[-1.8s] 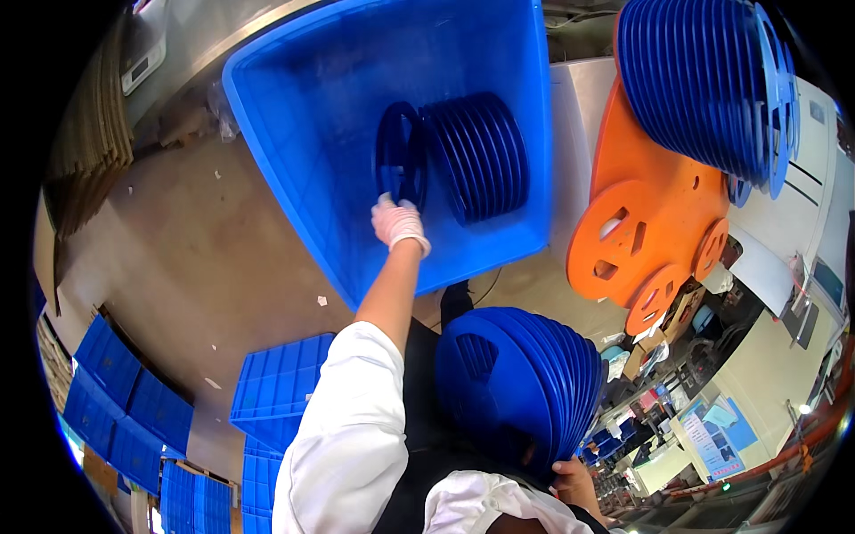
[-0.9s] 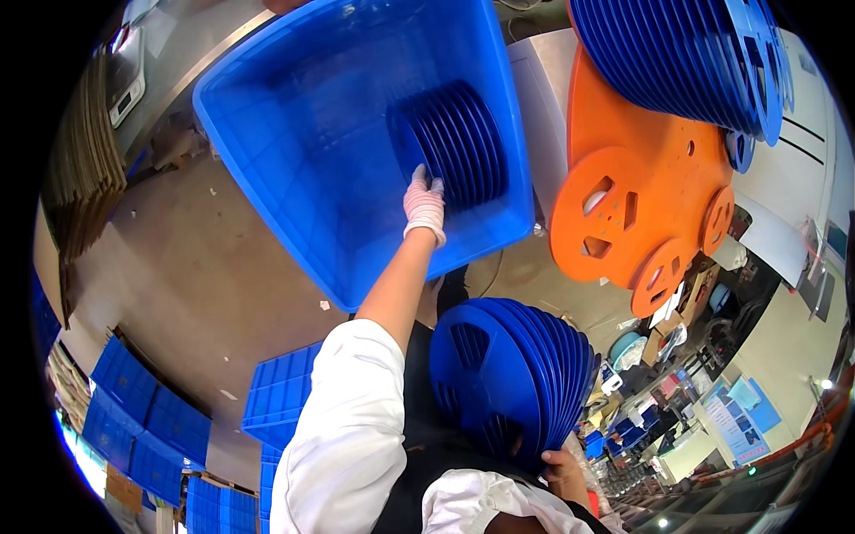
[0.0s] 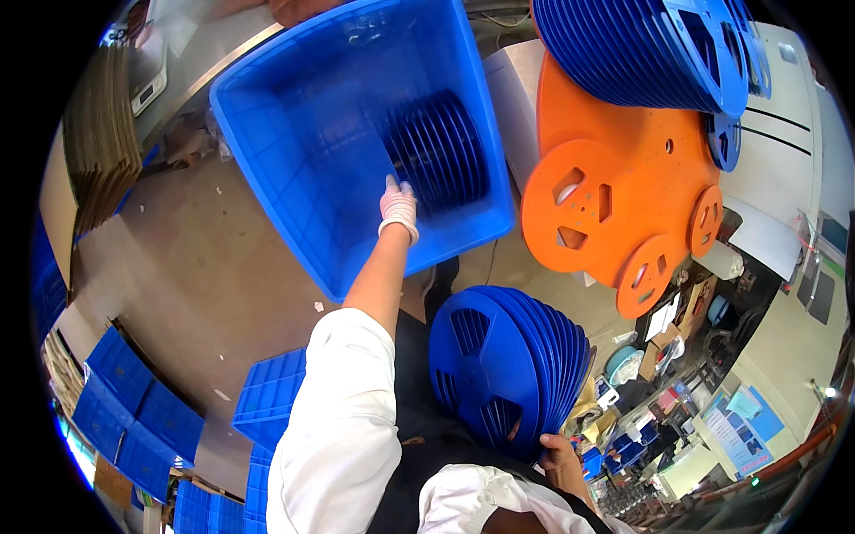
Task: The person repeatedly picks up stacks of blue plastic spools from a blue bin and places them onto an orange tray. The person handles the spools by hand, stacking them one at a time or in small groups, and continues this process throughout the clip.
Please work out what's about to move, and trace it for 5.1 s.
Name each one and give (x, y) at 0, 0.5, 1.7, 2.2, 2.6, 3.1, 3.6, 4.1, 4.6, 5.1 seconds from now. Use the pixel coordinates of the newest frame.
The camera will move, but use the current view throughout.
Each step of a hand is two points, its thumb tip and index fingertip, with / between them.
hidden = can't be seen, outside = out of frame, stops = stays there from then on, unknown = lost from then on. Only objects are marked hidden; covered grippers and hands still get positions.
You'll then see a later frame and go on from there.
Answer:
large stack of blue spools: (506, 370) (512, 375) (606, 514) (613, 532) (635, 507) (715, 448) outside outside (649, 490) (721, 517)
small bunch of blue spools: hidden hidden hidden (488, 370) outside outside (195, 441) (169, 494) outside hidden
left hand: (404, 182)/(388, 175) (394, 194)/(374, 183) (335, 468)/(313, 441) (478, 497)/(377, 375) outside outside/(153, 502) outside/(211, 404) outside/(269, 529) outside unknown
right hand: (541, 439)/(523, 416) (549, 438)/(530, 415) (702, 528)/(679, 515) outside/(601, 497) outside/(688, 495) (751, 516)/(753, 503) unknown

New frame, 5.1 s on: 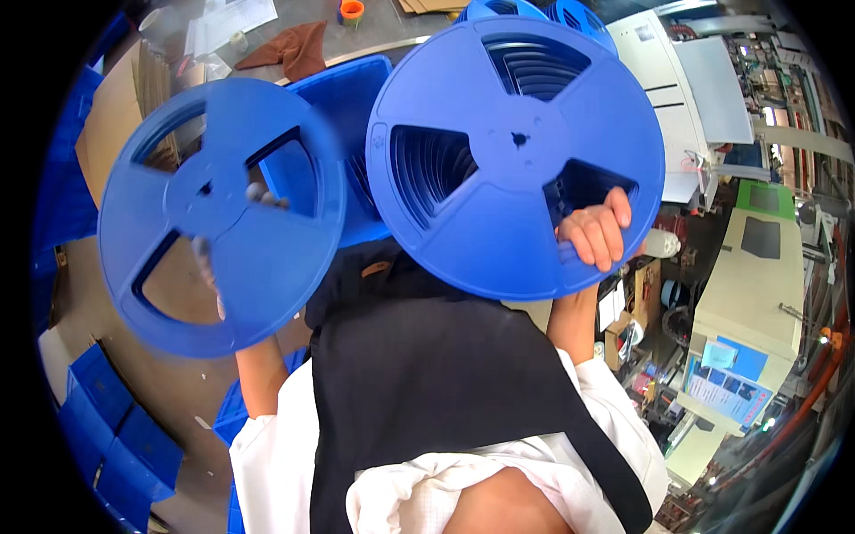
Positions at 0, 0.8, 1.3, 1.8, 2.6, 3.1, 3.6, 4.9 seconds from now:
large stack of blue spools: (516, 156) (471, 177) (463, 199) (448, 235) (446, 250) (455, 250) (485, 233) (487, 167)
small bunch of blue spools: (219, 214) (301, 184) (239, 205) (288, 187) (357, 179) (353, 181) (359, 167) hidden
left hand: (209, 236)/(250, 189) (341, 222)/(357, 187) (210, 244)/(266, 211) (280, 197)/(305, 190) (346, 219)/(347, 212) (345, 212)/(349, 203) (319, 196)/(330, 194) (410, 186)/(397, 161)
right hand: (648, 244)/(626, 223) (486, 233)/(454, 191) (538, 206)/(514, 193) (522, 249)/(499, 243) (495, 269)/(480, 273) (503, 278)/(487, 276) (577, 270)/(551, 263) (580, 195)/(538, 185)

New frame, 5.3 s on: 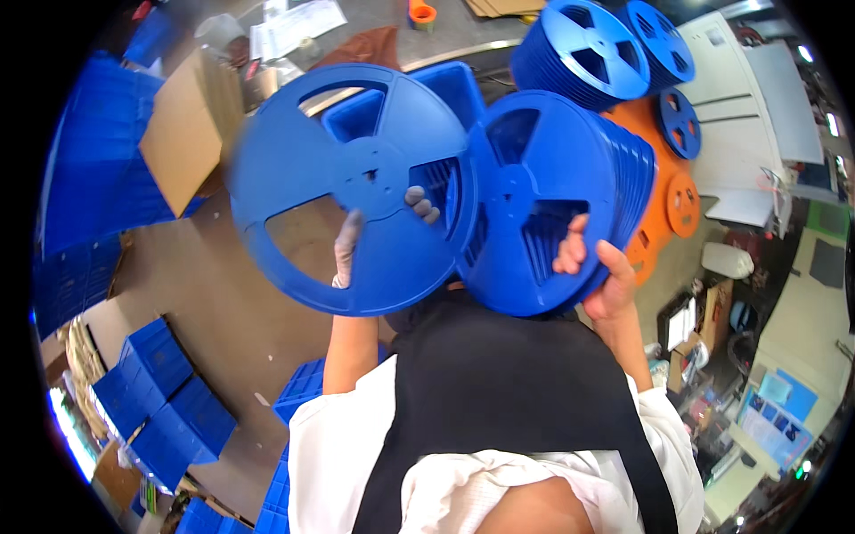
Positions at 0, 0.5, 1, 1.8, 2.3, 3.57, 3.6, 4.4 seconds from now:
large stack of blue spools: (550, 200) (558, 210) (594, 184) (557, 214) (552, 222) (539, 204) (539, 207) (593, 181)
small bunch of blue spools: (358, 187) (347, 197) (279, 222) (534, 153) (512, 138) (356, 214) (353, 216) (297, 234)
left hand: (366, 214)/(409, 187) (301, 232)/(362, 191) (264, 274)/(287, 212) (528, 202)/(448, 117) (510, 173)/(435, 115) (353, 253)/(399, 218) (342, 258)/(394, 224) (284, 276)/(318, 217)
right hand: (604, 247)/(574, 223) (656, 251)/(634, 237) (704, 287)/(686, 268) (625, 279)/(592, 256) (625, 270)/(593, 250) (597, 224)/(572, 212) (604, 224)/(579, 215) (705, 293)/(686, 277)

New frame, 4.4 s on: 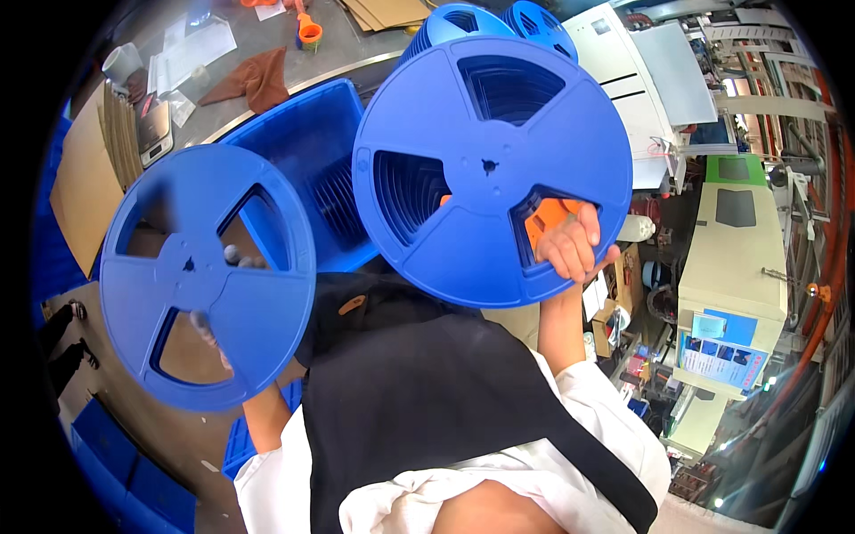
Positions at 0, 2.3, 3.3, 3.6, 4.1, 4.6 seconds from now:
large stack of blue spools: (492, 171) (413, 221) (447, 187) (467, 195) (474, 219) (475, 201)
small bunch of blue spools: (204, 274) (313, 185) hidden hidden hidden hidden
small bunch of blue spools: hidden hidden hidden (395, 201) (288, 222) (253, 227)
left hand: (200, 319)/(224, 250) (363, 206)/(359, 189) (353, 209)/(326, 188) (395, 229)/(371, 201) (255, 255)/(310, 211) (224, 264)/(267, 215)
right hand: (620, 252)/(598, 242) (498, 235)/(478, 241) (568, 210)/(539, 207) (491, 236)/(457, 213) (540, 220)/(524, 215) (582, 238)/(562, 235)

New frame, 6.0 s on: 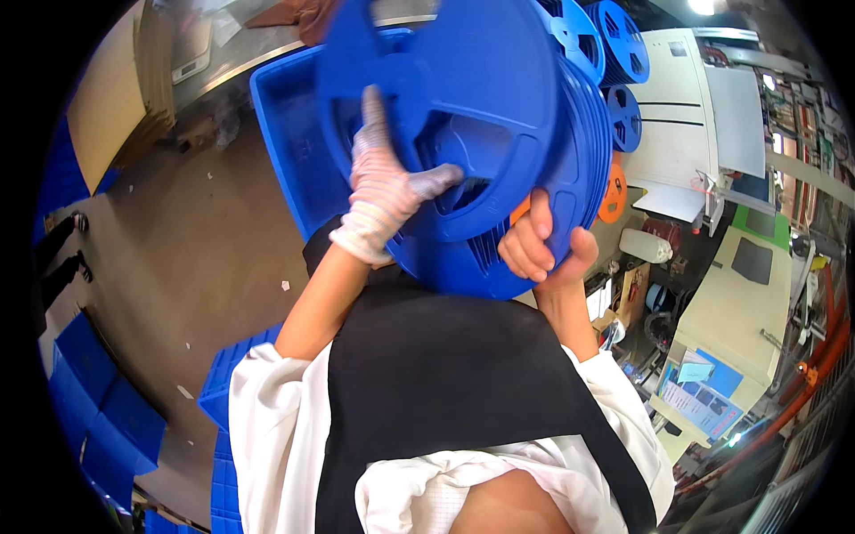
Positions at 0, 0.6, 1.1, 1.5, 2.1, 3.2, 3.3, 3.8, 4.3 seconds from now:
large stack of blue spools: (501, 174) (505, 182) (499, 156) (470, 158) (524, 165) (491, 158) (479, 158) (493, 183) (490, 181)
small bunch of blue spools: (434, 113) (422, 125) (265, 183) (297, 183) (250, 182) (266, 181) (274, 180) (271, 179) (302, 183)
left hand: (445, 168)/(359, 91) (401, 157)/(348, 110) (304, 200)/(304, 166) (358, 214)/(373, 173) (246, 230)/(310, 194) (264, 187)/(289, 179) (273, 188)/(295, 182) (253, 211)/(286, 191) (306, 193)/(313, 192)
right hand: (593, 232)/(550, 230) (605, 241)/(565, 236) (635, 219)/(594, 212) (462, 244)/(449, 194) (590, 207)/(578, 183) (612, 240)/(600, 208) (598, 232)/(586, 203) (586, 222)/(574, 198) (569, 216)/(558, 200)

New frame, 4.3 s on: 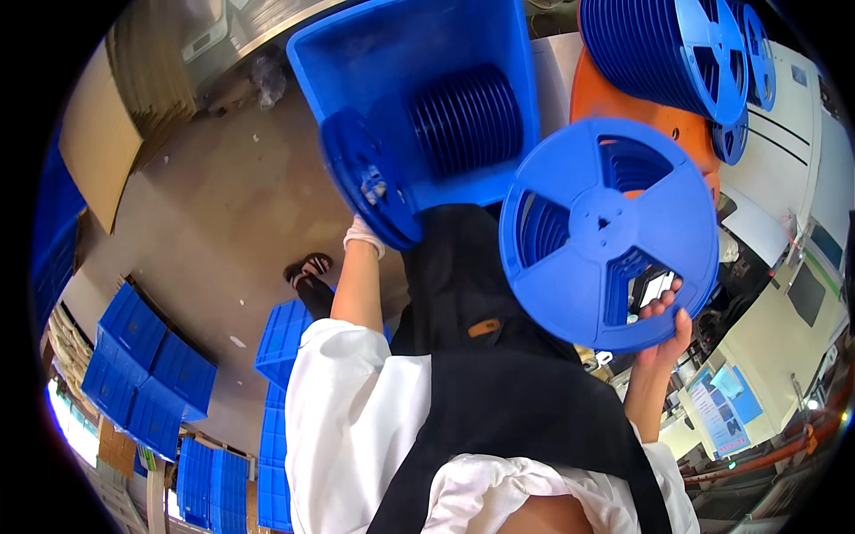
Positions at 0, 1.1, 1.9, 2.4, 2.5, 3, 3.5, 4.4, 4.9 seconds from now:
large stack of blue spools: (609, 232) (598, 238) (623, 311) (629, 383) (640, 370) (660, 317) (684, 301) (674, 388) (668, 323)
small bunch of blue spools: (370, 180) (429, 134) hidden hidden hidden hidden hidden hidden hidden
small bunch of blue spools: hidden hidden hidden (445, 368) (404, 416) (365, 396) (298, 392) (495, 284) (403, 381)
left hand: (375, 184)/(383, 177) (534, 189)/(530, 154) (429, 246)/(413, 215) (492, 410)/(498, 328) (410, 446)/(467, 386) (335, 438)/(397, 385) (292, 429)/(326, 386) (519, 337)/(512, 256) (378, 415)/(461, 378)
right hand: (681, 313)/(675, 281) (664, 310)/(655, 283) (689, 376)/(687, 347) (658, 424)/(645, 372) (671, 407)/(656, 365) (716, 364)/(702, 333) (725, 388)/(730, 373) (662, 456)/(652, 389) (704, 358)/(700, 321)

